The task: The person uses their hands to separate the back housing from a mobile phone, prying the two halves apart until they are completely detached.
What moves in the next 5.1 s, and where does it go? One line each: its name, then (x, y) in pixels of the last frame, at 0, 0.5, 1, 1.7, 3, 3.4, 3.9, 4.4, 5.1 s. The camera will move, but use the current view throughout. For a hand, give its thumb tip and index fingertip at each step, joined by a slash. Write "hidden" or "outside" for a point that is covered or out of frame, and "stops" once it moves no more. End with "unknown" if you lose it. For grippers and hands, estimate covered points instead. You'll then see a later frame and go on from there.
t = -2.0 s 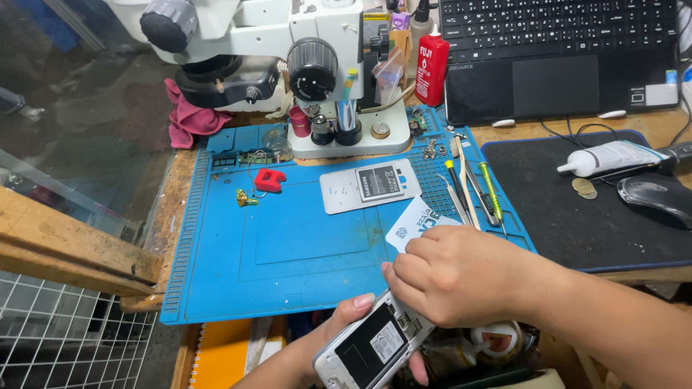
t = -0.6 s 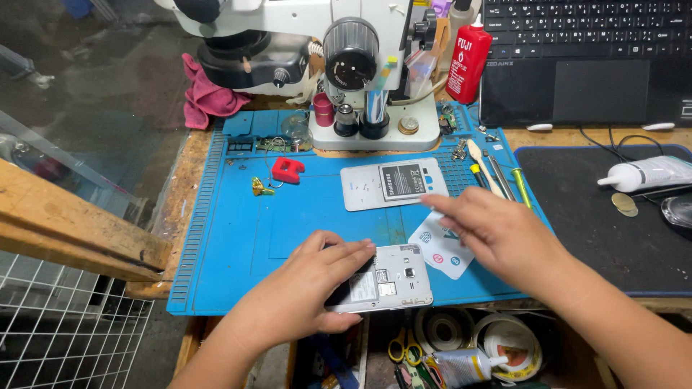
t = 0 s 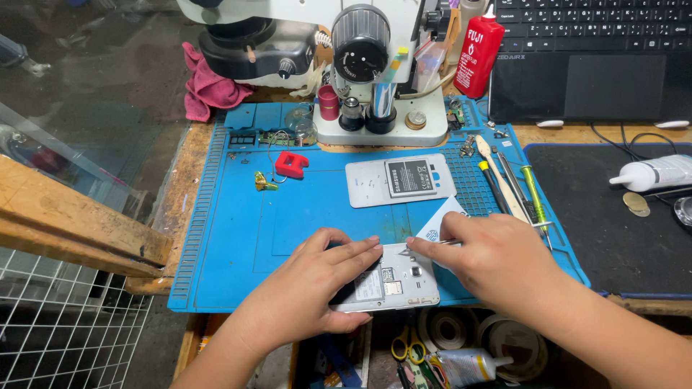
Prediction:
silver mobile phone with open back: (383, 279) (385, 279) (384, 281) (395, 278) (392, 290) (390, 292) (402, 284) (424, 286) (441, 353)
curved metal tweezers: (476, 236) (486, 259) (479, 251) (509, 215) (504, 223) stops
left hand: (359, 323)/(378, 248) (357, 321)/(380, 251) (355, 322)/(382, 251) (360, 307)/(400, 255) (368, 300)/(394, 265) (363, 301)/(390, 266) (364, 321)/(399, 254) (418, 347)/(400, 240) (405, 321)/(462, 319)
right hand: (450, 258)/(405, 241) (440, 283)/(414, 254) (443, 250)/(417, 227) (474, 215)/(464, 195) (437, 290)/(423, 267) (424, 285)/(419, 267) (467, 281)/(447, 224) (478, 283)/(461, 234) (480, 327)/(470, 284)

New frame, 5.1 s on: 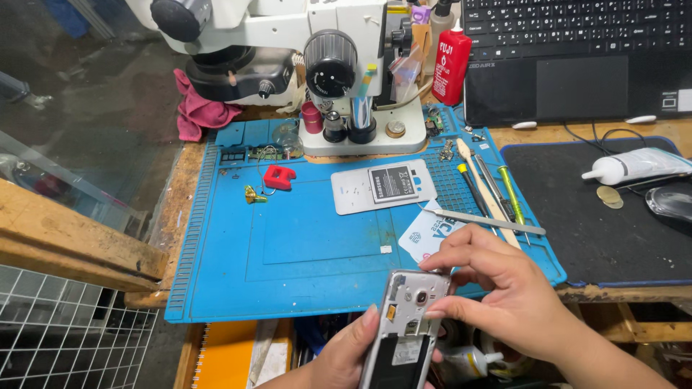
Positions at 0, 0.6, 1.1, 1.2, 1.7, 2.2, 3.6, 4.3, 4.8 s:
silver mobile phone with open back: (404, 335) (431, 358) (453, 382) (446, 379) (440, 380) (431, 380) outside outside outside
left hand: (372, 308)/(430, 307) (401, 382)/(440, 302) outside/(433, 348) (431, 386)/(426, 345) (431, 388)/(422, 343) outside/(421, 340) outside/(430, 336) outside/(459, 365) outside/(445, 354)
right hand: (435, 307)/(425, 270) (446, 336)/(448, 303) outside/(463, 348) outside/(463, 352) outside/(443, 357) outside/(425, 354) outside/(431, 360) (409, 327)/(435, 320) (368, 309)/(406, 309)

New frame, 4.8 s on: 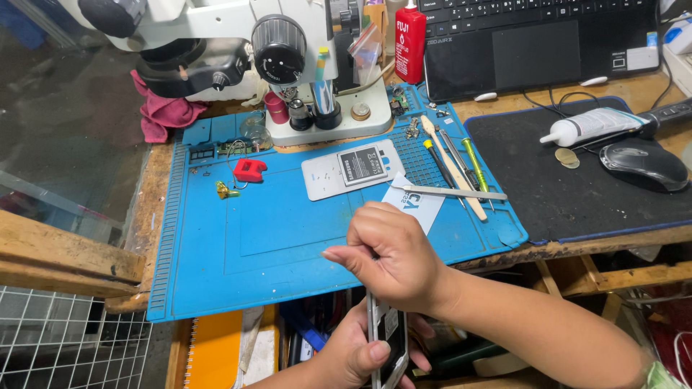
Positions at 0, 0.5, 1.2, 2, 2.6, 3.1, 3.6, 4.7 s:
silver mobile phone with open back: (388, 339) (389, 343) (400, 343) (430, 355) (430, 359) (409, 369) (397, 357) (402, 367)
left hand: (379, 347)/(415, 300) (389, 347)/(416, 300) (382, 354)/(418, 307) (422, 384)/(429, 310) (420, 387)/(431, 315) (408, 380)/(414, 311) (401, 388)/(410, 324) (386, 365)/(408, 321)
right hand: (331, 257)/(367, 256) (361, 328)/(377, 281) (401, 384)/(387, 348) (477, 380)/(392, 353) (453, 374)/(399, 357) (428, 359)/(400, 347) (366, 367)/(399, 344) (405, 368)/(392, 330)

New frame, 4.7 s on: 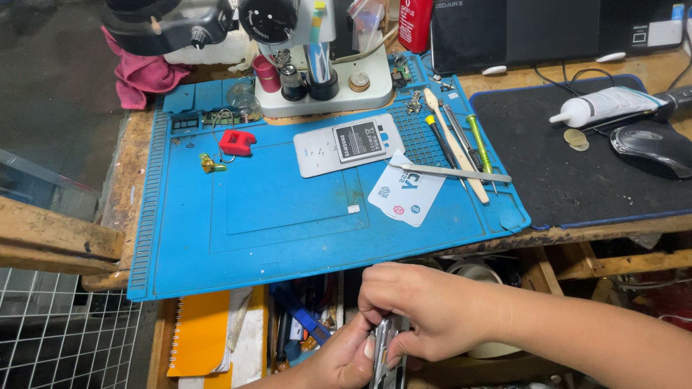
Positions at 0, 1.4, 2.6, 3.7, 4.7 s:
silver mobile phone with open back: (388, 357) (398, 355) (400, 355) (369, 317) (369, 316)
left hand: (372, 354)/(396, 308) (382, 360)/(392, 303) (378, 350)/(391, 298) (326, 297)/(390, 292) (328, 298)/(387, 292)
right hand: (391, 360)/(379, 321) (394, 349)/(399, 331) (397, 358)/(399, 344) (374, 254)/(378, 253) (384, 292)/(375, 254)

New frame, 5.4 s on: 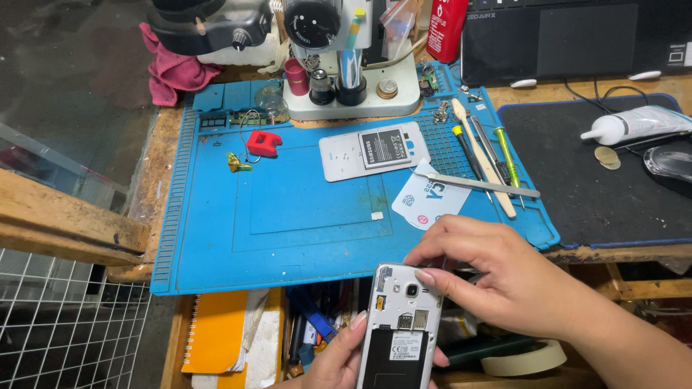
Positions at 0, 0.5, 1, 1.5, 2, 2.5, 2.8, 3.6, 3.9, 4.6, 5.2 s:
silver mobile phone with open back: (402, 333) (403, 332) (397, 324) (390, 323) (365, 296) (387, 271) (390, 271) (398, 237) (388, 238) (361, 215) (365, 218)
left hand: (361, 315)/(415, 308) (362, 313)/(414, 304) (356, 319)/(414, 313) (358, 325)/(399, 281) (349, 292)/(352, 252) (366, 279)/(367, 210) (357, 272)/(365, 211) (417, 293)/(383, 165) (401, 306)/(401, 165) (341, 235)/(400, 175) (339, 228)/(394, 174)
right hand: (424, 280)/(413, 268) (430, 282)/(417, 270) (416, 326)/(394, 261) (408, 311)/(382, 272) (415, 344)/(411, 321) (410, 351)/(424, 317) (406, 363)/(445, 320) (424, 323)/(445, 230) (415, 294)/(418, 263) (366, 227)/(359, 182) (355, 259)/(357, 172)

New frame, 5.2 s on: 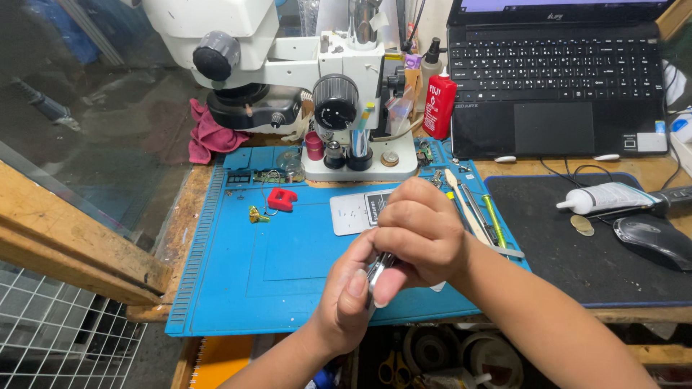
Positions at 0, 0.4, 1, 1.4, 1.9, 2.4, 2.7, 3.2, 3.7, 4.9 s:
silver mobile phone with open back: (377, 272) (376, 278) (382, 283) (380, 282) (394, 274) (397, 275) (391, 277) (397, 295) (392, 294) (358, 291)
left hand: (357, 279)/(401, 236) (356, 281)/(383, 227) (361, 285)/(397, 244) (361, 291)/(384, 224) (371, 294)/(405, 234) (377, 299)/(401, 240) (372, 304)/(398, 241) (395, 328)/(402, 244) (390, 324)/(401, 248) (337, 287)/(382, 245)
right hand: (370, 306)/(372, 234) (371, 250)/(373, 231) (378, 245)/(389, 233) (391, 212)/(394, 229) (402, 270)/(405, 236) (402, 266)/(402, 242) (397, 267)/(396, 245) (415, 284)/(404, 269) (407, 284)/(399, 270) (344, 282)/(364, 241)

